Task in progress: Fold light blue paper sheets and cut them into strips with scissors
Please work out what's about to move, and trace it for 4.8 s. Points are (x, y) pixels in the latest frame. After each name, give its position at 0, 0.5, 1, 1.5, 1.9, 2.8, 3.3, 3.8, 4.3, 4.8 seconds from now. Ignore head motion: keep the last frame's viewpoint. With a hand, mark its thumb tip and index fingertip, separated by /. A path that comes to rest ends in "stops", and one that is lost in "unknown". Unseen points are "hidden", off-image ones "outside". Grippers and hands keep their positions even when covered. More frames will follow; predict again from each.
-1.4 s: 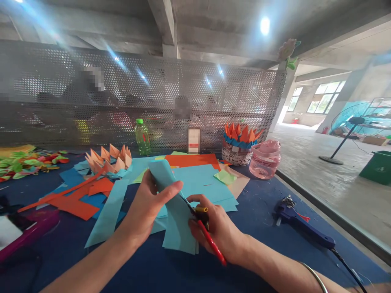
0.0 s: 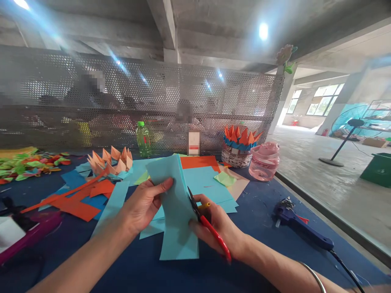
red and yellow handled scissors: (205, 221) (207, 221) (210, 220) (213, 216) (215, 214) (218, 213) (219, 211) (219, 209) (223, 203) (217, 189)
stack of long light blue paper strips: (177, 208) (178, 208) (180, 211) (182, 215) (183, 216) (184, 222) (184, 226) (185, 230) (184, 232) (176, 203)
left hand: (176, 179)/(176, 175) (179, 185)/(180, 181) (182, 187)/(183, 183) (186, 192)/(188, 189) (187, 192)/(190, 189) (189, 196)/(191, 191) (190, 197)/(192, 193) (194, 202)/(195, 197) (194, 201)/(193, 198) (178, 185)/(176, 180)
right hand: (193, 225)/(186, 207) (189, 224)/(186, 211) (193, 216)/(190, 217) (195, 212)/(194, 212) (199, 209)/(192, 201) (202, 207)/(194, 196) (206, 204)/(195, 193) (206, 203)/(196, 191) (214, 193)/(202, 183) (214, 191)/(216, 187)

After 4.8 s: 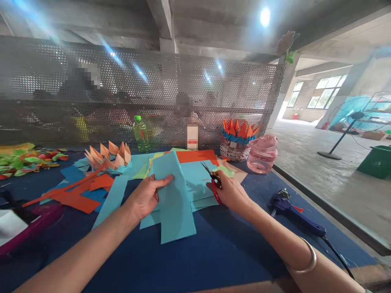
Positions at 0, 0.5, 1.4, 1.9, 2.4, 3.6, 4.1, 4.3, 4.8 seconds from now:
red and yellow handled scissors: (214, 181) (223, 197) stops
stack of long light blue paper strips: (174, 195) (169, 187) (185, 178) (181, 180) (179, 180) hidden (197, 172) (199, 170) (197, 167)
creased light green paper square: (225, 170) (225, 170) (225, 170) (225, 170) (225, 170) (212, 157) (183, 185) (185, 184) (183, 185)
left hand: (175, 178)/(174, 173) (165, 171)/(166, 165) (166, 186)/(168, 172) (163, 188)/(164, 186) (163, 186)/(160, 184) unknown
right hand: (211, 184)/(213, 179) (189, 202)/(190, 188) (213, 176)/(212, 176) (208, 185)/(207, 186) (210, 178)/(211, 180) (217, 160)/(215, 166) (189, 185)/(196, 192) (191, 185)/(198, 186) (193, 180)/(212, 168)

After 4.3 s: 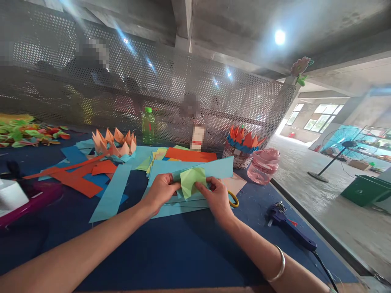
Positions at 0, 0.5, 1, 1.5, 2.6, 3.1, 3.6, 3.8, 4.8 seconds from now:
stack of long light blue paper strips: (206, 171) (205, 167) (211, 174) (220, 173) (219, 173) (219, 174) (218, 174) stops
left hand: (190, 185)/(189, 182) (191, 183)/(190, 178) (196, 191)/(195, 185) (198, 189)/(202, 186) (196, 184)/(195, 184) (195, 182)/(194, 184) (196, 181)/(193, 182) (195, 180)/(194, 181) (193, 177)/(191, 181)
right hand: (197, 184)/(203, 186) (200, 179)/(218, 171) (199, 181)/(200, 184) (204, 178)/(208, 188) (215, 175)/(210, 188) (216, 176)/(209, 187) (214, 176)/(207, 180) (215, 177)/(205, 180) (201, 182)/(201, 194)

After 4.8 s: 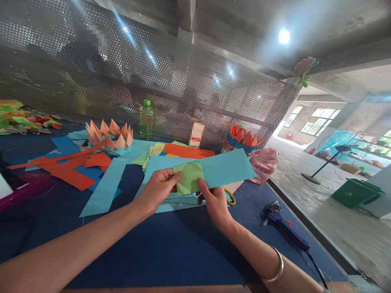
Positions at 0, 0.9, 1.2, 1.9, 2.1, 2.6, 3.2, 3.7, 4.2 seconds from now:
red and yellow handled scissors: (228, 196) (228, 196) (228, 196) (216, 194) (215, 192) (212, 193) (213, 203) stops
stack of long light blue paper strips: (213, 171) (212, 175) (212, 176) (200, 169) (194, 168) (185, 156) (192, 164) (197, 166) (197, 166)
creased light green paper square: (189, 177) (182, 188) (183, 188) (177, 179) (174, 175) (166, 166) (174, 173) (177, 175) (177, 176)
left hand: (191, 174)/(189, 177) (192, 174)/(191, 175) (196, 182)/(194, 178) (188, 177)/(182, 174) (185, 174)/(180, 171) (178, 164)/(172, 161) (187, 169)/(183, 163) (191, 172)/(186, 165) (193, 173)/(187, 168)
right hand: (199, 179)/(198, 192) (194, 186)/(198, 200) (194, 185)/(197, 196) (212, 190)/(212, 187) (218, 198)/(217, 187) (203, 198)/(204, 190) (200, 197)/(205, 203) (199, 197)/(208, 210) (197, 197)/(204, 204)

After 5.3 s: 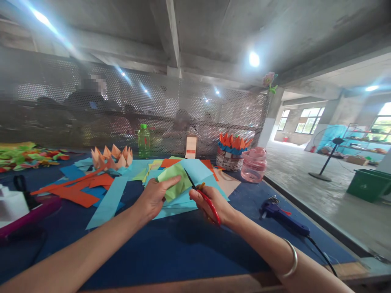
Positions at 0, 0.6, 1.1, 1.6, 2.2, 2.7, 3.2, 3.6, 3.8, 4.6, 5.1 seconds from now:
red and yellow handled scissors: (203, 196) (203, 196) (204, 195) (204, 194) (205, 194) (204, 194) (212, 184) (223, 195) (229, 196) stops
stack of long light blue paper strips: (191, 170) (190, 169) (199, 169) (204, 178) stops
creased light green paper square: (175, 181) (175, 181) (177, 184) (179, 189) (181, 192) (181, 192) (177, 186) (175, 184) (178, 187) (185, 184) (199, 180)
left hand: (186, 176)/(182, 176) (186, 177)/(183, 175) (188, 180)/(186, 179) (191, 183)/(189, 182) (194, 187)/(192, 185) (193, 187)/(193, 187) (187, 181)/(185, 179) (184, 181)/(180, 180) (188, 184)/(184, 183) (182, 174)/(186, 181) (175, 178)/(171, 179)
right hand: (189, 191)/(199, 205) (189, 191)/(193, 201) (190, 188)/(193, 202) (191, 189)/(195, 203) (192, 189)/(201, 202) (192, 188)/(203, 204) (201, 177)/(206, 189) (213, 183)/(212, 183) (198, 184)/(199, 193) (199, 191)/(197, 196) (208, 180)/(208, 186)

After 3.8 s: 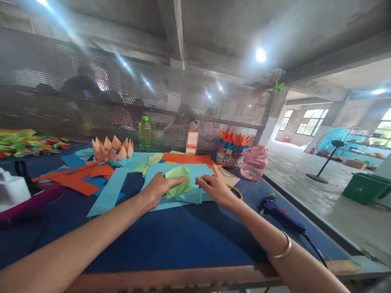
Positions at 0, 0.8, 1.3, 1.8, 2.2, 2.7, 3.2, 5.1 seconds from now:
stack of long light blue paper strips: (192, 189) (192, 189) (192, 189) (192, 189) (192, 189) (191, 187) hidden (192, 180)
creased light green paper square: (178, 181) (185, 178) (199, 174) (188, 206) (187, 191) (177, 176) (175, 173) (184, 189)
stack of small light blue paper squares: hidden (170, 184) (172, 185) (163, 182) (160, 191) (160, 191) (160, 191) hidden
left hand: (188, 178)/(184, 177) (183, 168)/(186, 175) (175, 171)/(171, 172) (164, 171)/(161, 169) (176, 172)/(172, 170) (181, 178)/(177, 175) (178, 173)/(174, 171) (183, 189)/(180, 191)
right hand: (198, 179)/(198, 187) (198, 186)/(197, 190) (208, 176)/(208, 181) (201, 194)/(204, 199) (201, 185)/(203, 189) (193, 181)/(194, 176) unknown

